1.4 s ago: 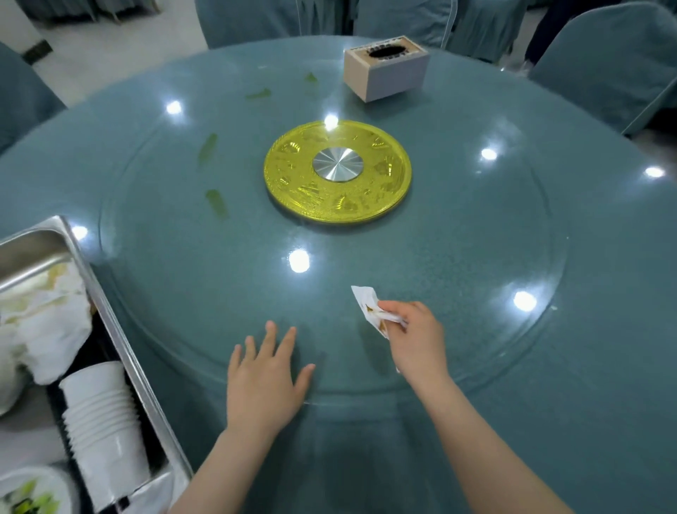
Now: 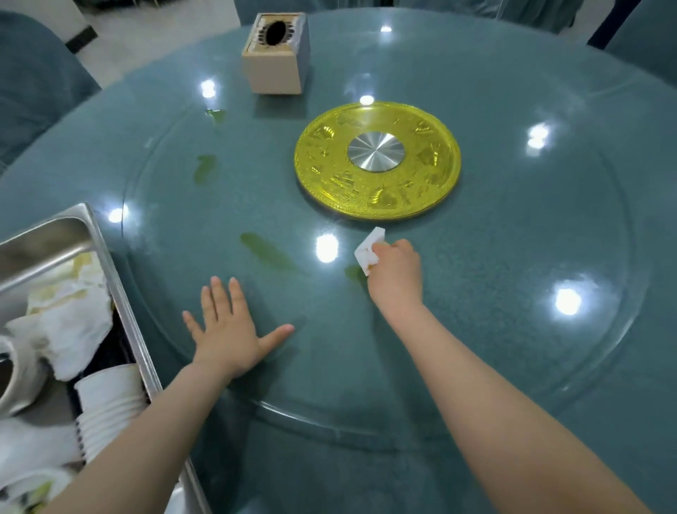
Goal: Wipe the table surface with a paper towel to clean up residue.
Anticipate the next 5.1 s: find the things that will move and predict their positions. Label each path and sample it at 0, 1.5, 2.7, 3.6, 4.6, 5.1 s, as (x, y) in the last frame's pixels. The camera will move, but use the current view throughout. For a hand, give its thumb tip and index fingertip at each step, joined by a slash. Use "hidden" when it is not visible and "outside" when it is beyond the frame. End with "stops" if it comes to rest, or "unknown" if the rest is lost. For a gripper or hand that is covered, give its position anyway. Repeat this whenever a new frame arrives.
stained white paper towel: (369, 250) (434, 365) (58, 499) outside stops
wooden tissue box: (276, 52) (276, 52) (276, 52) (167, 219) (272, 292) (309, 302)
glass turntable with yellow hub: (376, 154) (381, 172) (355, 169) (374, 165) (380, 163) (369, 156)
left hand: (291, 325)/(230, 278) (301, 453)/(282, 384) outside outside (204, 505)/(172, 437) (284, 343)/(219, 281)
right hand: (386, 268)/(376, 266) (472, 404)/(445, 382) (311, 446)/(301, 393) (439, 446)/(446, 395) (477, 418)/(503, 368) (329, 322)/(331, 301)

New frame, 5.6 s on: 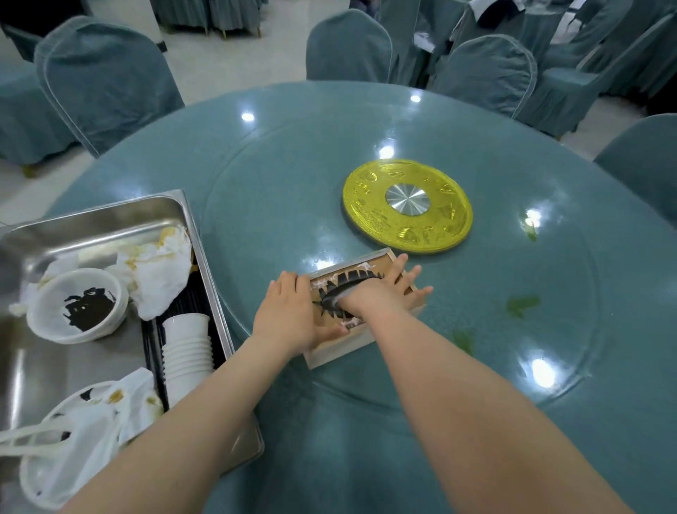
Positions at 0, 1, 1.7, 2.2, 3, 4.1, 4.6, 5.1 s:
white paper towel: hidden (351, 298) (353, 277) (439, 326) (363, 322) (361, 329) (398, 347) (366, 331)
wooden tissue box: (351, 305) (360, 312) (338, 306) (321, 285) (293, 233) stops
left hand: (348, 326)/(308, 278) (354, 329)/(310, 282) (332, 320)/(295, 272) (296, 296)/(296, 250) (323, 380)/(296, 313) (329, 376)/(283, 308) (345, 370)/(308, 321) (333, 385)/(316, 322)
right hand: (332, 301)/(381, 268) (367, 285)/(363, 295) (391, 279)/(387, 281) (472, 327)/(479, 310) (358, 342)/(344, 317) (347, 336)/(341, 319) (388, 356)/(380, 336) (349, 336)/(349, 321)

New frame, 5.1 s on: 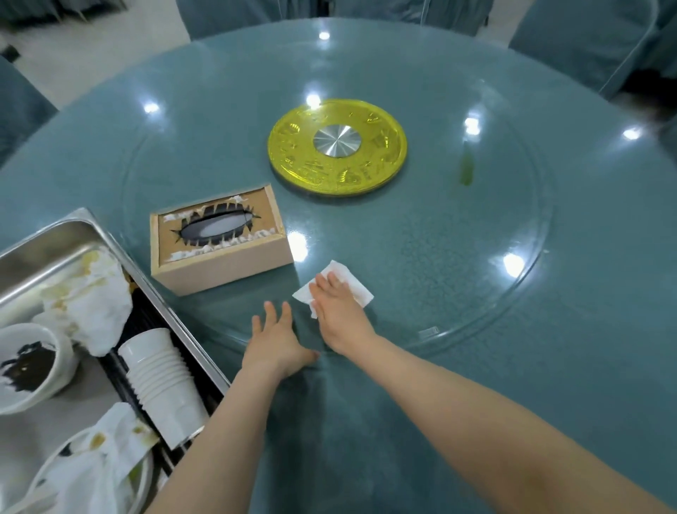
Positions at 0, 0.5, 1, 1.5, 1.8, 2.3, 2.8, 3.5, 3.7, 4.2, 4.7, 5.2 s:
white paper towel: (333, 288) (464, 287) (432, 309) (421, 285) (440, 247) (390, 247) (366, 287) (351, 250) (350, 297) (354, 191) (316, 293) (415, 283)
wooden tissue box: (220, 238) (220, 238) (182, 203) (169, 154) (171, 132) (181, 130) stops
left hand: (317, 349)/(281, 297) (273, 326)/(246, 293) (335, 330)/(305, 287) (344, 334)/(295, 289) (330, 333)/(266, 289) (270, 330)/(225, 272) (262, 327)/(218, 268) (276, 326)/(226, 271) (280, 327)/(228, 273) (283, 327)/(229, 273) (284, 326)/(230, 275) (301, 326)/(275, 279)
right hand: (317, 299)/(314, 284) (459, 301)/(443, 283) (416, 337)/(415, 304) (430, 294)/(421, 282) (446, 256)/(439, 248) (397, 251)/(395, 252) (374, 291)/(370, 289) (366, 255)/(351, 248) (368, 307)/(349, 299) (360, 201)/(353, 199) (328, 293)/(308, 287) (436, 296)/(421, 285)

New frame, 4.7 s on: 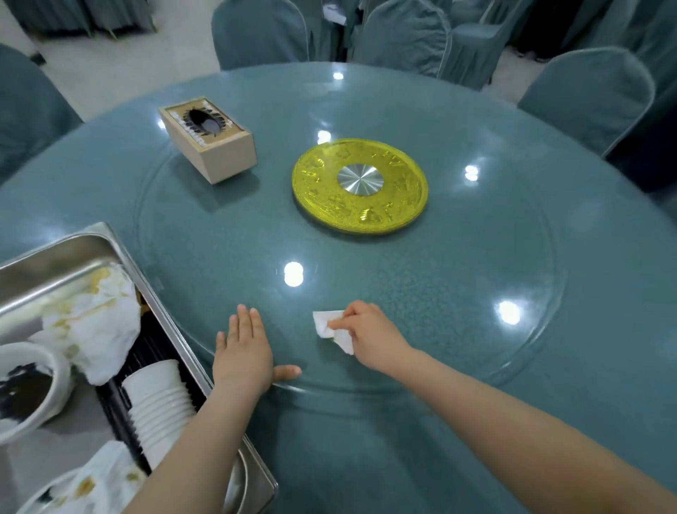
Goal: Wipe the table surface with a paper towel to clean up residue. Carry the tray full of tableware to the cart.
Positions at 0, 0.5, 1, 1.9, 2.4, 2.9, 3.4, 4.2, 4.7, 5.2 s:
stained white paper towel: (100, 484) (100, 484) (100, 484) (100, 484) outside outside outside outside outside hidden
white paper towel: (334, 329) (450, 331) (378, 368) outside outside outside outside outside hidden hidden
steel tray of tableware: (90, 387) (90, 387) (90, 387) (142, 384) (146, 395) (191, 456) (235, 488) (259, 509) (600, 508) outside
left hand: (301, 363)/(248, 303) (331, 370)/(307, 317) outside/(206, 469) outside outside outside outside unknown
right hand: (350, 331)/(328, 322) (472, 346)/(459, 335) (401, 396)/(407, 383) (195, 459)/(211, 390) (296, 476)/(251, 418) outside/(354, 512) outside/(347, 475) outside unknown

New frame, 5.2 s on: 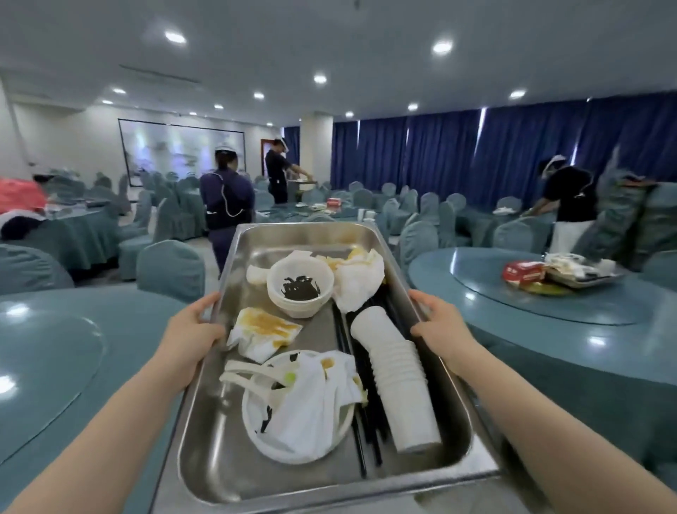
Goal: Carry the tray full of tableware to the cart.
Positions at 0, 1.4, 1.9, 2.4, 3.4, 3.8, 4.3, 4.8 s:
stained white paper towel: (317, 401) (605, 392) outside outside outside outside outside outside
white paper towel: (261, 333) (586, 313) outside outside outside outside outside outside
steel tray of tableware: (317, 355) (631, 363) outside outside outside outside outside outside
left hand: (215, 339)/(222, 293) (551, 315)/(564, 294) outside outside outside outside outside outside
right hand: (417, 333)/(409, 292) outside outside outside unknown

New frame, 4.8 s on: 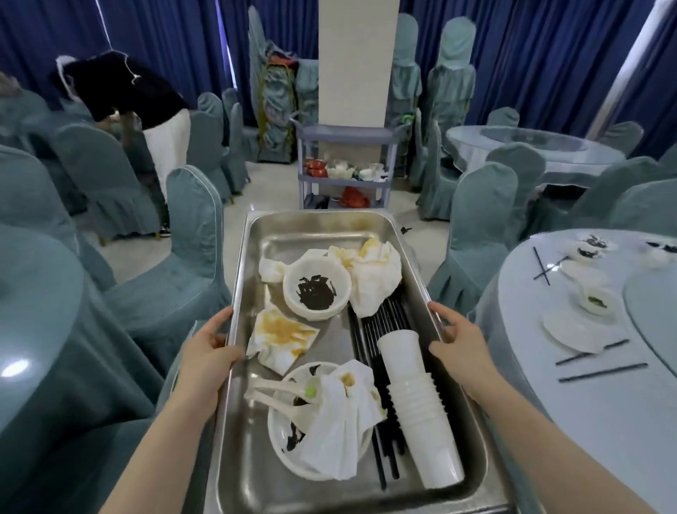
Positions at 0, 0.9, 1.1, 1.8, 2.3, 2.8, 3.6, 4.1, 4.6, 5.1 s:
stained white paper towel: (342, 415) (287, 247) (296, 228) (316, 173) (334, 150) (335, 137) (343, 134) (344, 134) (351, 134) (362, 125)
white paper towel: (280, 338) (246, 220) (259, 206) (297, 158) (320, 137) (323, 126) (328, 127) (330, 127) (337, 129) (346, 125)
steel tray of tableware: (338, 350) (277, 219) (286, 206) (315, 160) (334, 139) (335, 129) (337, 128) (338, 129) (343, 129) (350, 122)
left hand: (244, 358)/(237, 308) (231, 228)/(224, 199) (247, 212)/(233, 196) (287, 160)/(282, 150) (311, 137)/(309, 130) (317, 127)/(316, 119) (326, 129)/(325, 119) (327, 129)/(320, 125) (333, 131)/(325, 133) (344, 126)/(346, 125)
right hand: (434, 351)/(426, 303) (328, 222)/(323, 204) (328, 206)/(323, 191) (343, 163)/(342, 151) (357, 142)/(358, 135) (356, 130)/(356, 125) (350, 128)/(347, 125) (354, 130)/(352, 127) (363, 127)/(364, 127) (370, 125)/(369, 123)

